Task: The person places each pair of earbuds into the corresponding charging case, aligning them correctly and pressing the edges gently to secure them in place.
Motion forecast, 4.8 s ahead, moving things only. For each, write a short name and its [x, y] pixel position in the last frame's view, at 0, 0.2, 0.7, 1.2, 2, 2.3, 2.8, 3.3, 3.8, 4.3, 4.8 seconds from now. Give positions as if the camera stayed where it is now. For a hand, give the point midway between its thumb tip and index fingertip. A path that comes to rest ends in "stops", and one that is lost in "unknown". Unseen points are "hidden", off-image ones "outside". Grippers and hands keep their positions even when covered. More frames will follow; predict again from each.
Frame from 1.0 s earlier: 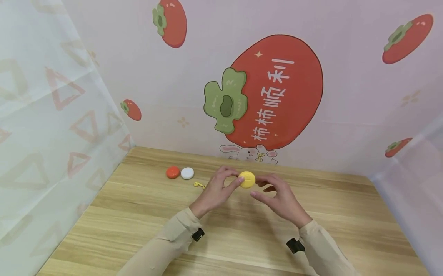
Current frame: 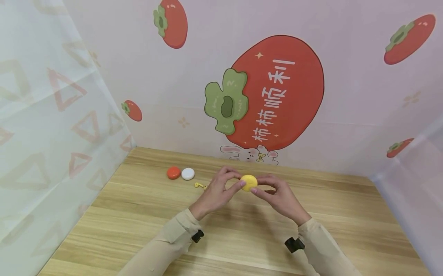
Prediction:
left hand: [246, 183] [246, 183] [246, 184] [247, 180] [247, 180] [245, 180] [244, 177] [224, 172] [209, 172] [205, 180] [204, 185]

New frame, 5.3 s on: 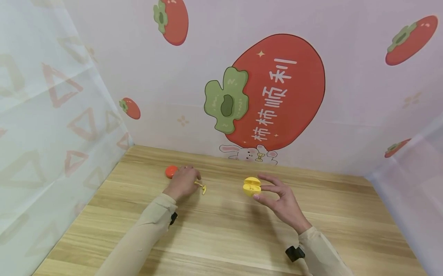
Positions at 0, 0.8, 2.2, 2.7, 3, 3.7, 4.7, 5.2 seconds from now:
yellow earbud: [199, 184] [198, 185] [202, 178] [215, 176] [224, 179] [239, 184] hidden hidden
left hand: [198, 185] [194, 185] [199, 181] [212, 179] [221, 182] [235, 187] [241, 185] [243, 185]

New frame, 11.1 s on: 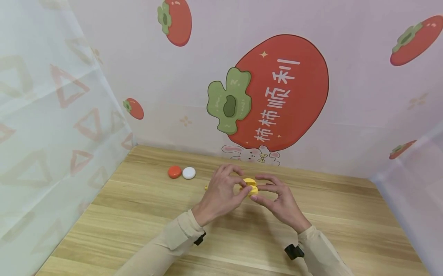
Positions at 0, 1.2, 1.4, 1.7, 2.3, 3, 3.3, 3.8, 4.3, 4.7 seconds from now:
yellow earbud: [206, 187] [206, 187] hidden hidden hidden [221, 179] [228, 176] [238, 173] [248, 176] [250, 177]
left hand: [249, 190] [210, 183] [208, 186] [206, 189] [203, 187] [219, 179] [227, 177] [237, 174] [247, 177] [250, 178]

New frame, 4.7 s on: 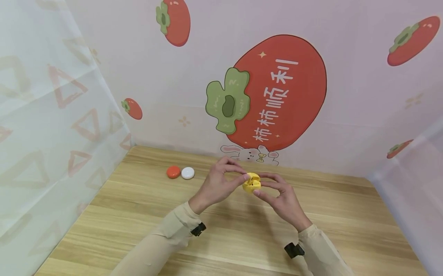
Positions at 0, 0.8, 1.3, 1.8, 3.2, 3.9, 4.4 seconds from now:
left hand: [249, 178] [251, 179] [249, 180] [248, 183] [242, 172] [245, 174] [246, 178]

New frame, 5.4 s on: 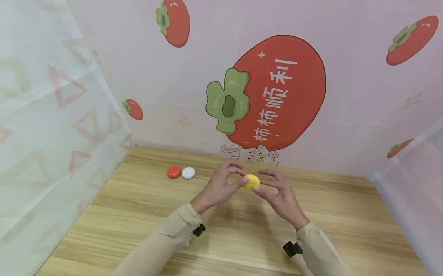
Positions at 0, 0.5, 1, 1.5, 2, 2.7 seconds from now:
yellow charging case: [251, 182] [251, 183] [250, 184] [248, 185] [232, 179] [217, 176]
left hand: [248, 181] [247, 181] [248, 185] [250, 187] [233, 182] [217, 177]

